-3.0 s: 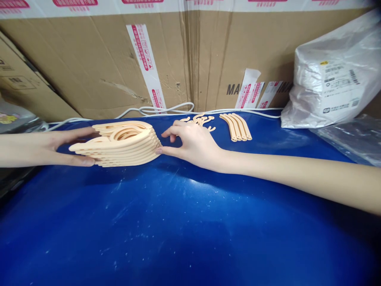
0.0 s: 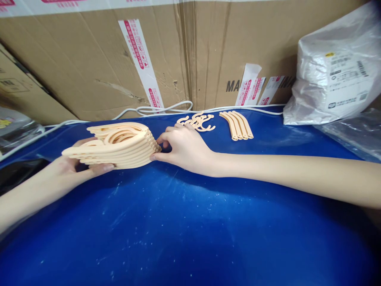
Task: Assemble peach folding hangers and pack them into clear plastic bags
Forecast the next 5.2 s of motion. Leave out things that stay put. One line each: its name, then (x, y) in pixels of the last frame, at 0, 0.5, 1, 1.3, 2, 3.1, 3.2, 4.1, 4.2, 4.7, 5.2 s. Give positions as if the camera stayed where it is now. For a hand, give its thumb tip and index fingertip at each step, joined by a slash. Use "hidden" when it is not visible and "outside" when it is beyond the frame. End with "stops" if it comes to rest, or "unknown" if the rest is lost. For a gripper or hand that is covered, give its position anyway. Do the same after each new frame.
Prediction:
left hand: (114, 164)/(113, 144) (115, 166)/(113, 140) (110, 165)/(106, 137) (107, 166)/(104, 141) (106, 161)/(101, 140) (107, 160)/(98, 136) (108, 160)/(98, 134) (108, 165)/(97, 138) (107, 165)/(98, 138) (98, 167)/(88, 124) (210, 244)/(219, 172)
right hand: (152, 156)/(162, 149) (151, 156)/(165, 150) (152, 151)/(157, 146) (151, 151)/(154, 148) (153, 151)/(156, 147) (157, 153)/(158, 148) (158, 152)/(159, 148) (152, 151)/(158, 150) (152, 151)/(158, 149) (157, 153)/(162, 147) (233, 167)/(224, 159)

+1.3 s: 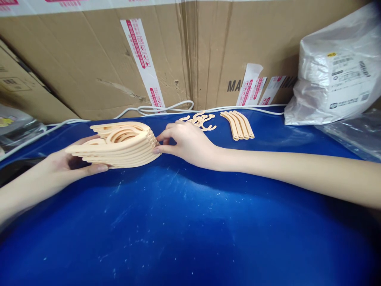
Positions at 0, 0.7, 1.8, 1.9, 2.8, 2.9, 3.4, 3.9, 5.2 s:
left hand: (109, 164)/(106, 140) (108, 160)/(103, 138) (109, 158)/(100, 134) (110, 158)/(99, 133) (110, 163)/(99, 137) (109, 164)/(100, 136) (100, 165)/(90, 123) (212, 241)/(222, 169) (217, 174)/(217, 154)
right hand: (153, 150)/(156, 146) (155, 150)/(158, 145) (159, 151)/(160, 146) (160, 151)/(160, 146) (154, 150)/(159, 148) (154, 150)/(159, 148) (159, 151)/(164, 145) (234, 165)/(225, 158) (263, 136)/(250, 128)

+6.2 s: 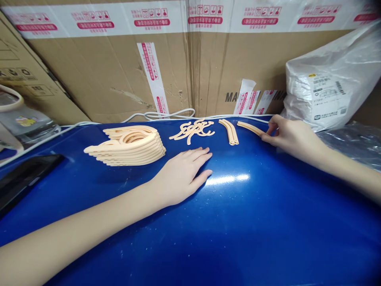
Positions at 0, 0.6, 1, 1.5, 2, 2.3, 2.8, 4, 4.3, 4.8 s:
pair of peach hanger arms: (253, 129) (229, 173) (221, 178) (218, 176) stops
peach hanger hook: hidden hidden hidden (210, 134) (210, 134) (210, 134) (210, 134) (204, 133) (206, 131) (198, 135)
left hand: (211, 172)/(212, 156) (215, 179)/(212, 164) (205, 185)/(204, 179) (205, 184)/(202, 179) (209, 185)/(203, 176) (209, 183)/(205, 174) (205, 181)/(201, 174) (202, 176)/(194, 173) (200, 175)/(193, 171) (196, 171)/(191, 166)
right hand: (261, 133)/(272, 133) (247, 176)/(261, 184) (237, 183)/(251, 189) (237, 185)/(243, 186) (239, 186)/(238, 182) (241, 185)/(239, 182) (240, 182)/(239, 180) (205, 133)/(208, 132) (208, 127)/(211, 128) (206, 139)/(206, 141)

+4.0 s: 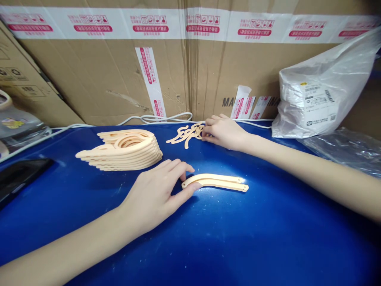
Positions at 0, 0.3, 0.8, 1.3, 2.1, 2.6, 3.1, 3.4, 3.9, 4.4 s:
peach hanger hook: (201, 137) (203, 136) (195, 140) (186, 163) stops
left hand: (199, 183)/(191, 179) (198, 182)/(191, 177) (193, 178)/(188, 172) (183, 174)/(188, 170) (181, 173)/(186, 172) (182, 173)/(187, 172) (172, 169)/(188, 164) (158, 169)/(186, 154) (177, 165)/(180, 172) (187, 174)/(171, 190)
right hand: (202, 137)/(205, 136) (205, 132)/(208, 132) (203, 145)/(204, 146) (197, 169)/(195, 172) (198, 172)/(196, 174) (197, 154)/(196, 153) (196, 128)/(190, 126) (196, 125)/(191, 129) (195, 124)/(193, 125) (226, 140)/(226, 142)

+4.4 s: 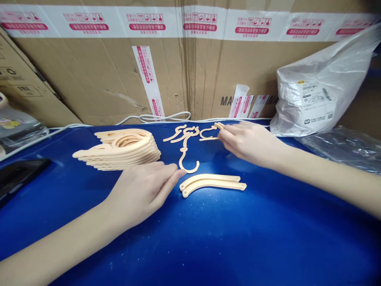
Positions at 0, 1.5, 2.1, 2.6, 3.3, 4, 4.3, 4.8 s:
peach hanger connector piece: (213, 137) (217, 159) (217, 157) (217, 161) stops
peach hanger connector piece: (189, 134) (189, 134) (189, 134) (188, 133) (193, 117) (220, 157) stops
left hand: (183, 172)/(167, 189) (183, 177)/(173, 188) (183, 176)/(173, 187) (180, 175)/(172, 187) (182, 175)/(171, 187) (183, 178)/(177, 189) stops
right hand: (223, 139)/(223, 141) (223, 159)/(220, 159) (223, 159)/(218, 157) (197, 131)/(193, 129) (198, 116)/(198, 117) (225, 155)/(221, 153) stops

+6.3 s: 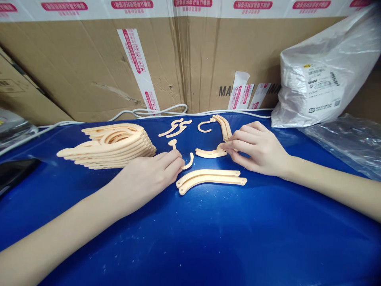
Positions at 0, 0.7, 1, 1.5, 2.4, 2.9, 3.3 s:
peach hanger hook: (179, 162) (191, 164) (199, 181) (201, 169) (204, 181) (208, 170) (245, 135)
left hand: (182, 170)/(179, 168) (192, 186)/(197, 186) (200, 200)/(204, 199) (202, 197)/(196, 194) (191, 209)/(181, 209) (201, 216)/(191, 203) (189, 193)/(185, 189)
right hand: (228, 149)/(224, 149) (223, 167)/(216, 161) (223, 171)/(213, 165) (226, 171)/(216, 174) (240, 206)/(220, 186) (212, 210)/(224, 207) (221, 151)/(221, 153)

